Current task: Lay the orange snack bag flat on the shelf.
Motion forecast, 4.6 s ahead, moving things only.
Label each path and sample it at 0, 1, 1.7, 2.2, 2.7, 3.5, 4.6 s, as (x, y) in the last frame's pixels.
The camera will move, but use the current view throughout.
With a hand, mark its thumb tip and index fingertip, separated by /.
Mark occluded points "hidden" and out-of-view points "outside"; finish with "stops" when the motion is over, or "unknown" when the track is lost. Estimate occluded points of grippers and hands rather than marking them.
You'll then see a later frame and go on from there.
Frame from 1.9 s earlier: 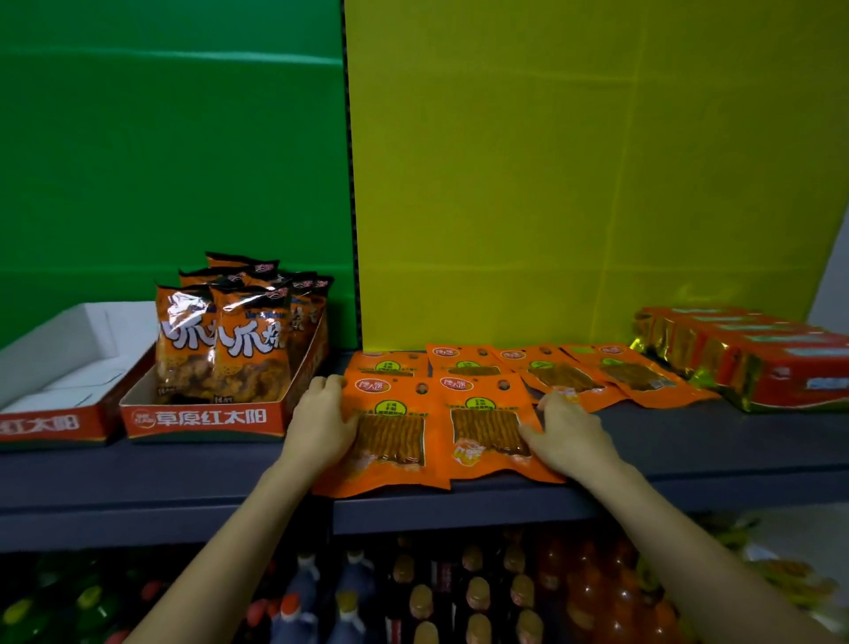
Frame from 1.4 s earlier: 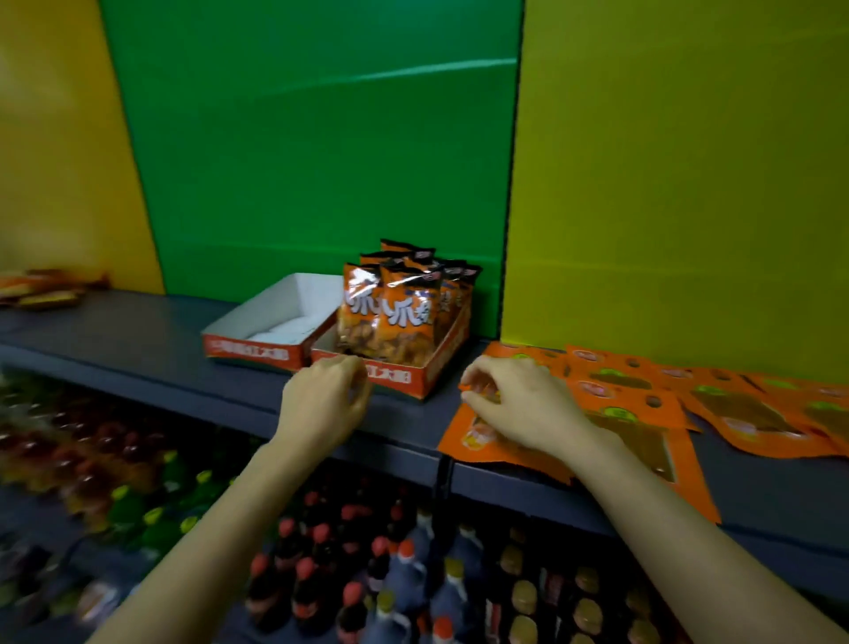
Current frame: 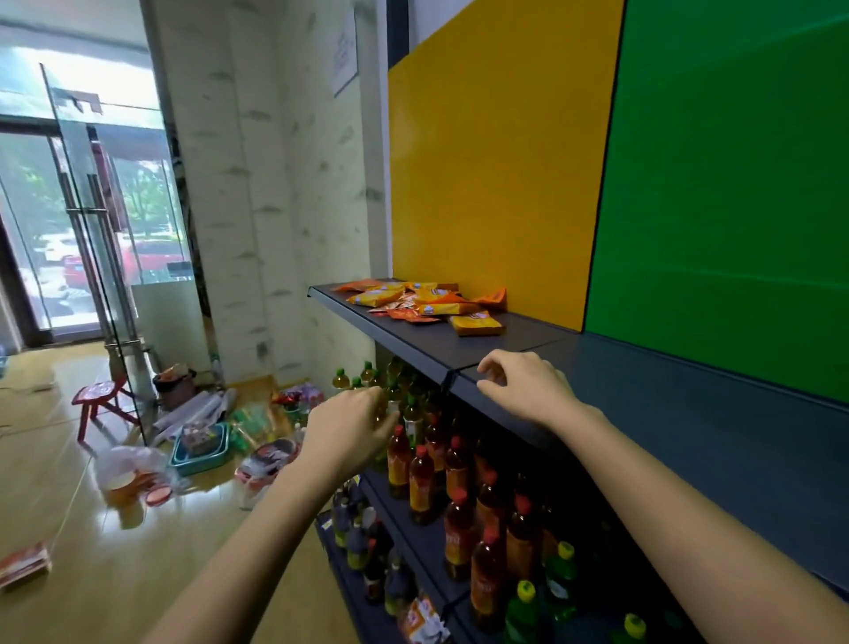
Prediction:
orange snack bag: (487, 299) (457, 291) (450, 261) (414, 260) (394, 261) (408, 286) outside
orange snack bag: (356, 285) (356, 285) (356, 285) (363, 286) (362, 286) (390, 273) (597, 448)
left hand: (401, 399)/(384, 403) (373, 296)/(373, 298) (352, 283)/(352, 287) (360, 278)/(349, 275) (356, 277)/(357, 282) (387, 261)/(395, 260) (602, 397)/(610, 401)
right hand: (475, 375)/(476, 363) (463, 289)/(488, 299) (468, 258)/(460, 256) (430, 257)/(425, 256) (410, 260)/(404, 258) (406, 289)/(410, 288) outside

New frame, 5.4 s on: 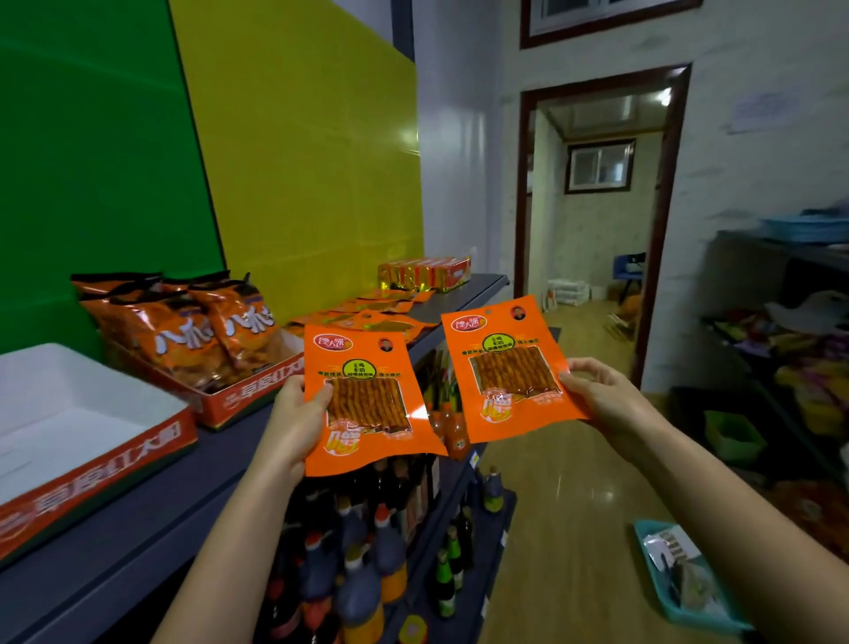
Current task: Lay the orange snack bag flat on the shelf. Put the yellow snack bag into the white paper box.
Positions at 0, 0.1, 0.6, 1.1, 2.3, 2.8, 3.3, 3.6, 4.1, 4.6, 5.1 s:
orange snack bag: (509, 369) (519, 353) (529, 304) (479, 289) (440, 295) (463, 282) hidden hidden hidden hidden hidden
orange snack bag: (366, 398) (393, 379) (458, 322) (439, 297) (432, 301) (440, 298) hidden hidden hidden hidden hidden
left hand: (328, 376)/(332, 372) (355, 359)/(357, 357) (425, 319)/(424, 314) (417, 296)/(404, 294) (402, 306)/(391, 306) (406, 306)/(395, 311) (375, 389)/(367, 407) (271, 526)/(253, 569) unknown
right hand: (557, 371)/(552, 372) (563, 353)/(560, 353) (557, 299)/(553, 299) (499, 283)/(495, 283) (449, 291)/(448, 294) (434, 293)/(424, 292) (392, 354)/(373, 354) (303, 441)/(265, 446) unknown

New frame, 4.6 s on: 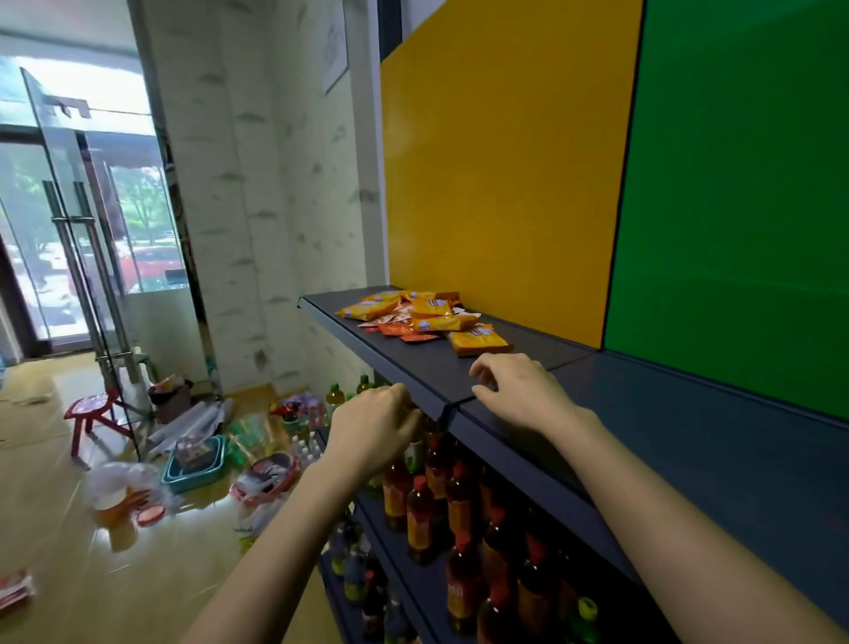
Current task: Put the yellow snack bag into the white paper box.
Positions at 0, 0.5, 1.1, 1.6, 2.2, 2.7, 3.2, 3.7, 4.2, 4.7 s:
yellow Cal Cheese wafer pack: (444, 323) (444, 323) (439, 324) (445, 326) (500, 309) (514, 353) (503, 349) (590, 408) hidden hidden
yellow Cal Cheese wafer pack: (478, 341) (478, 341) (478, 341) (478, 341) (478, 341) (478, 345) (480, 340) (541, 339) outside outside
left hand: (420, 399)/(406, 396) (379, 342)/(374, 341) (394, 305)/(395, 306) (415, 296)/(418, 296) (456, 312)/(459, 316) (471, 329)/(466, 327) (471, 321)/(474, 326) (524, 324)/(515, 326) (804, 546)/(817, 545) outside
right hand: (471, 380)/(467, 367) (442, 321)/(448, 318) (432, 305)/(487, 308) (433, 317)/(485, 307) (518, 304)/(519, 309) (524, 346)/(545, 357) (518, 345)/(540, 351) (629, 407)/(667, 427) unknown

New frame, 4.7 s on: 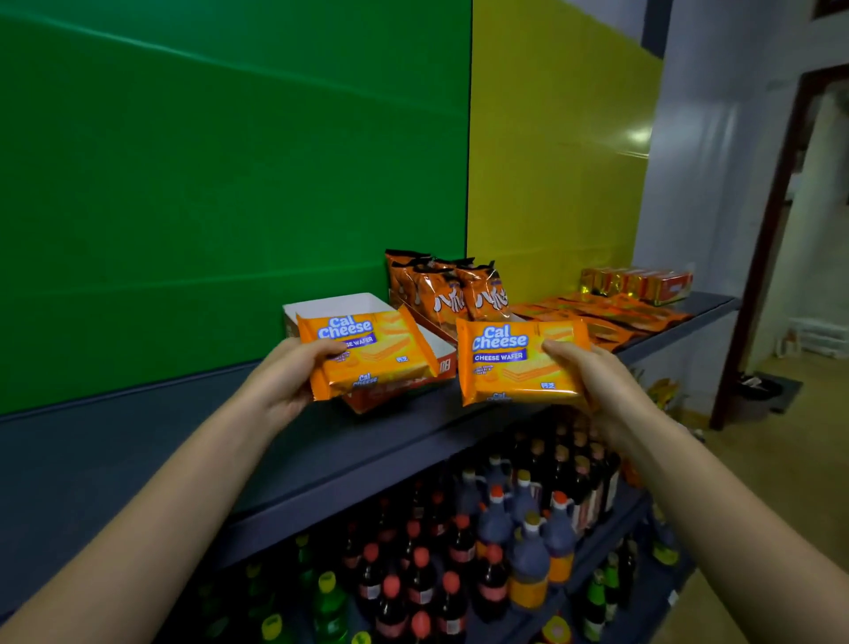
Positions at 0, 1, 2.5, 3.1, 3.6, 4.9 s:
yellow Cal Cheese wafer pack: (523, 360) (364, 315) (346, 317) stops
yellow Cal Cheese wafer pack: (369, 352) (326, 318) hidden hidden hidden hidden
left hand: (349, 347)/(352, 337) (325, 313)/(315, 305) (197, 345)/(172, 340) outside unknown
right hand: (540, 341)/(539, 338) (382, 293)/(387, 287) (280, 310)/(262, 301) outside unknown

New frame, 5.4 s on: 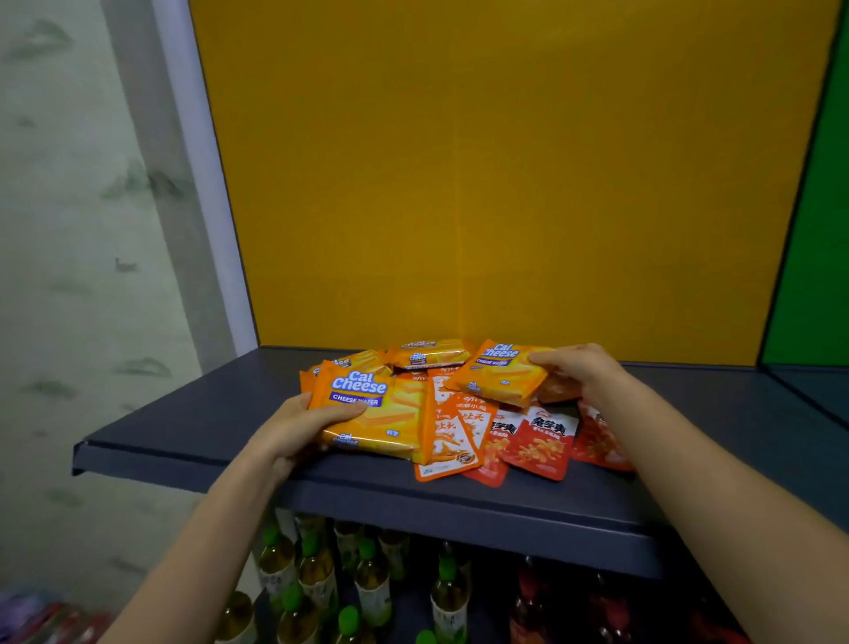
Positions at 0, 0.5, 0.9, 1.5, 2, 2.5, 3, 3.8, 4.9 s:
yellow Cal Cheese wafer pack: (501, 373) (656, 359) outside outside outside outside outside hidden hidden
yellow Cal Cheese wafer pack: (370, 412) (492, 353) (831, 367) outside outside outside outside outside outside
left hand: (365, 407)/(357, 402) (478, 336)/(472, 337) (831, 342)/(797, 344) outside outside outside outside outside outside
right hand: (527, 360)/(540, 360) (694, 338)/(710, 338) outside unknown

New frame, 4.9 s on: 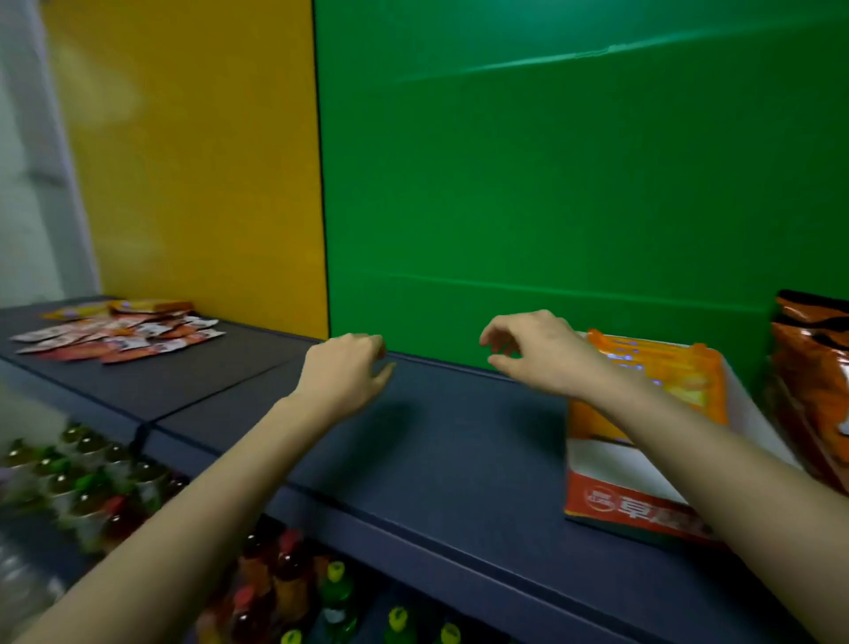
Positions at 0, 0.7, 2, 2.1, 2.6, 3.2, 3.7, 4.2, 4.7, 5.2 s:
yellow Cal Cheese wafer pack: (153, 307) (153, 307) (133, 303) (138, 305) (155, 310) (170, 288) (245, 323) (363, 424) (626, 431) (672, 407)
yellow Cal Cheese wafer pack: (80, 311) (80, 311) (78, 306) (88, 308) (104, 311) (120, 275) (230, 292) (358, 352) (514, 341) (548, 315)
left hand: (397, 354)/(382, 345) outside (59, 299)/(43, 308) (76, 297)/(54, 304) (88, 302)/(90, 305) (99, 259)/(106, 263) (182, 267)/(201, 273) (293, 321)/(317, 327) (455, 310)/(468, 314) (518, 292)/(510, 297)
right hand: (488, 357)/(479, 344) (116, 362)/(122, 354) (134, 288)/(173, 303) (132, 288)/(177, 302) (136, 302)/(189, 302) (163, 272)/(192, 282) (231, 305)/(262, 321) (341, 397)/(397, 416) (626, 397)/(725, 422) (680, 389)/(753, 369)

